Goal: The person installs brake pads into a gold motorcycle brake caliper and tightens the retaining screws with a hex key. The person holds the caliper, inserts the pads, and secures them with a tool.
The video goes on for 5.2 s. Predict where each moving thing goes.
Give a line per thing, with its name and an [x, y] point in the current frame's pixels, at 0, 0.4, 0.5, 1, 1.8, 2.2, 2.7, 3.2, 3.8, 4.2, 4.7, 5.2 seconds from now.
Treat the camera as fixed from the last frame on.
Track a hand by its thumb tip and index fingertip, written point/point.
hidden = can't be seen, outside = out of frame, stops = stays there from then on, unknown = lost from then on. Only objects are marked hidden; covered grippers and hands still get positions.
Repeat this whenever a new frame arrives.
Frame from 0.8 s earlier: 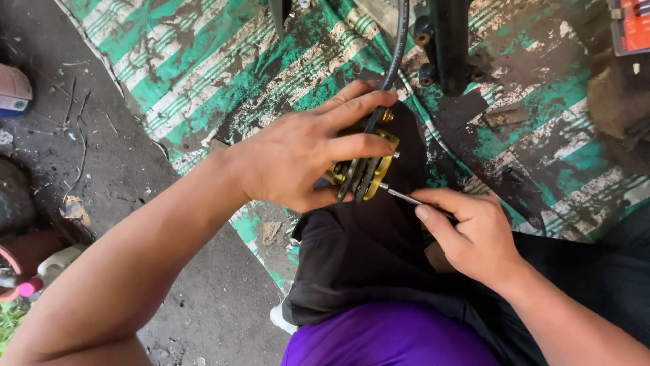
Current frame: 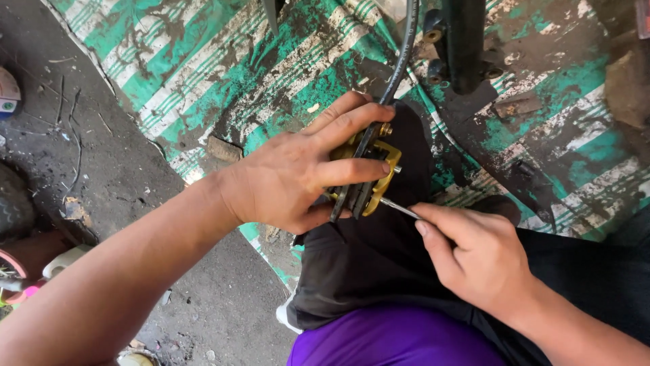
gold motorcycle brake caliper with pads: [364, 176] [362, 171] [361, 172] [363, 176] [353, 180] [357, 179] [354, 176] [351, 173] [407, 181] [429, 187] [415, 186] [412, 185]
silver hex key: [408, 211] [399, 213] [396, 214] [396, 215] [409, 222] [418, 226] [418, 231] [443, 217] hidden hidden hidden hidden
black brake hose: [405, 54] [409, 56] [409, 56] [409, 58] [402, 42] [413, 35] [413, 38] [407, 39] [415, 42] [408, 59] [407, 66] [407, 65]
left hand: [330, 200]/[381, 167] [321, 200]/[380, 175] [320, 199]/[379, 176] [338, 227]/[384, 174] [363, 238]/[371, 118] [362, 235]/[369, 119] [359, 222]/[361, 116] [359, 218]/[362, 112] [420, 238]/[375, 140] [422, 218]/[391, 126] [404, 215]/[395, 144] [400, 212]/[390, 139]
right hand: [426, 225]/[419, 210] [415, 228]/[401, 224] [411, 229]/[395, 228] [415, 230]/[409, 217] [438, 264]/[434, 229] [462, 240]/[436, 212] [442, 263]/[428, 281] [480, 245]/[458, 218] [425, 215]/[415, 161] [432, 229]/[434, 155] [426, 232]/[432, 156] [419, 238]/[433, 157]

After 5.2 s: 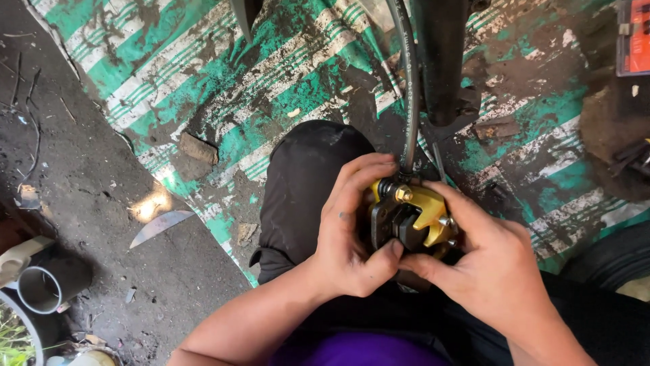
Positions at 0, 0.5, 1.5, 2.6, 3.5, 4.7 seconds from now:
gold motorcycle brake caliper with pads: [408, 218] [413, 233] [376, 236] [369, 219] [371, 226] [362, 227]
silver hex key: hidden hidden [440, 210] [406, 158] [435, 183] [428, 170]
black brake hose: [412, 95] [420, 101] [436, 96] [400, 70] [398, 85] [398, 84]
left hand: [397, 247]/[392, 171] [393, 259]/[402, 170] [332, 248]/[376, 170] [334, 235]/[367, 163] [338, 253]/[365, 175] [321, 244]/[358, 168]
right hand: [409, 268]/[429, 188] [411, 279]/[435, 199] [360, 270]/[414, 215] [370, 255]/[379, 198] [372, 252]/[407, 194] [363, 259]/[399, 187]

